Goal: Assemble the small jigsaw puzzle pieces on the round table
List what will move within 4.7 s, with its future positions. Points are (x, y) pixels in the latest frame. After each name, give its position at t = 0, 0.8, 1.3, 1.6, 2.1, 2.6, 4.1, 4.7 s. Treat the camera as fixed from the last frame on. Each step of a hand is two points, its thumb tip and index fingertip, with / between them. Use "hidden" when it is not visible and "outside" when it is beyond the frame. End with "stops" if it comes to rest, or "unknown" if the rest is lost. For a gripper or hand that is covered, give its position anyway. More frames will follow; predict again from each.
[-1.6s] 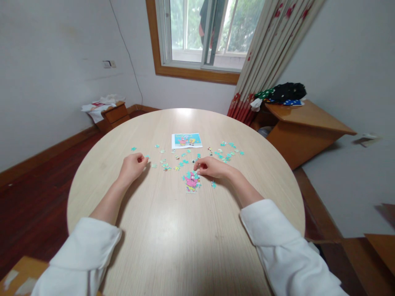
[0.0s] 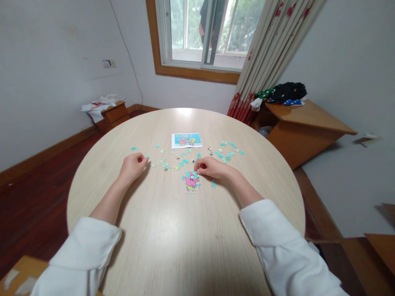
small teal and white jigsaw piece: (197, 172) (197, 172) (197, 172) (197, 172) (198, 161) (213, 157) (209, 165) (211, 166)
right hand: (199, 174)/(197, 174) (199, 173)/(196, 174) (199, 174)/(197, 174) (198, 173)/(196, 174) (199, 164)/(199, 165) (214, 159)/(213, 160) (212, 166)/(209, 168) (215, 168)/(210, 167)

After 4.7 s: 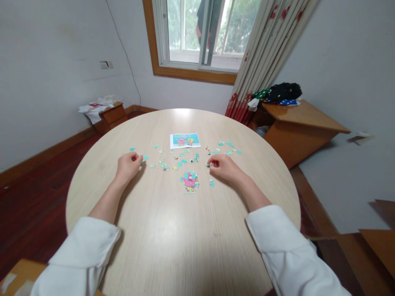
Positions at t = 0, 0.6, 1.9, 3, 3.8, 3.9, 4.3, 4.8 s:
right hand: (213, 167)/(208, 167) (213, 189)/(213, 181) (213, 188)/(212, 181) (213, 188)/(212, 181) (210, 176)/(211, 178) (210, 175)/(211, 176) (211, 174)/(209, 177) (211, 176)/(209, 179)

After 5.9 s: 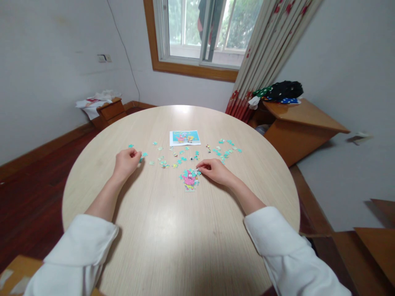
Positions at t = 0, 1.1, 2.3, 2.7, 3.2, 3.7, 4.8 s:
left hand: (140, 153)/(137, 160) (181, 182)/(192, 183) stops

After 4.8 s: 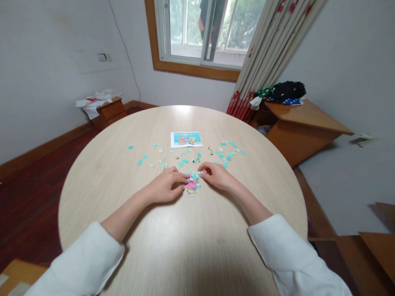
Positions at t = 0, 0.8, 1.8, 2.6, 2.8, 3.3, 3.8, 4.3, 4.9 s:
teal and white patterned jigsaw piece: (201, 173) (199, 173) (199, 173) (199, 174) (199, 173) (197, 177) (193, 171) (193, 175) (191, 178)
pale turquoise jigsaw piece: (156, 145) (154, 145) (157, 146) (157, 147) (157, 147) (184, 169) (192, 173) hidden hidden
left hand: (185, 187)/(192, 187) (154, 146)/(155, 145) (155, 147)/(157, 147) (157, 150)/(157, 149) (158, 149)/(157, 148) (184, 169)/(183, 167) (193, 172)/(191, 171) (182, 174)/(184, 176) (185, 183)/(182, 184)
right hand: (201, 175)/(199, 173) (202, 175)/(199, 174) (202, 175)/(198, 174) (202, 175)/(198, 173) (201, 175)/(198, 173) (199, 179)/(197, 177) (192, 169)/(187, 167) (193, 173)/(191, 172) (191, 174)/(189, 175)

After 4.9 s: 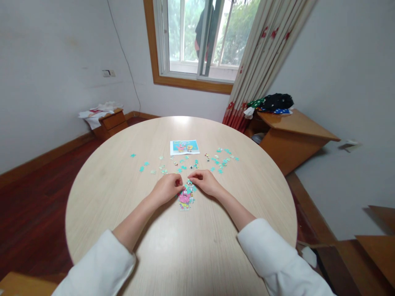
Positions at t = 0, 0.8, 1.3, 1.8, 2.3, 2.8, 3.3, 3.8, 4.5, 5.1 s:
left hand: (184, 188)/(181, 189) (184, 188)/(181, 189) (184, 188)/(181, 189) (184, 188)/(181, 189) (184, 188)/(181, 189) (184, 188)/(181, 190) (184, 188)/(180, 190) (184, 188)/(180, 190) (184, 185)/(180, 189) (140, 160)/(131, 164)
right hand: (190, 179)/(187, 180) (190, 181)/(186, 182) (191, 182)/(187, 183) (190, 182)/(187, 183) (195, 176)/(193, 176) (193, 179)/(190, 179) (193, 178)/(190, 179) (193, 181)/(189, 182) (196, 174)/(194, 174) (220, 160)/(221, 159)

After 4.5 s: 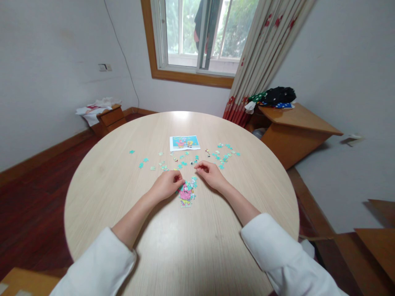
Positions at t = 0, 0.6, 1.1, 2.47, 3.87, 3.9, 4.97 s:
left hand: (184, 181)/(180, 185) (139, 157)/(130, 161) (121, 157)/(113, 165) (136, 152)/(135, 150) (147, 175)/(141, 165) (147, 176)/(141, 166) (142, 175)/(138, 165)
right hand: (196, 171)/(194, 170) (221, 155)/(222, 155) (244, 154)/(247, 156) (232, 155)/(229, 153) (223, 174)/(232, 165) (223, 174)/(232, 165) (222, 144)/(221, 146)

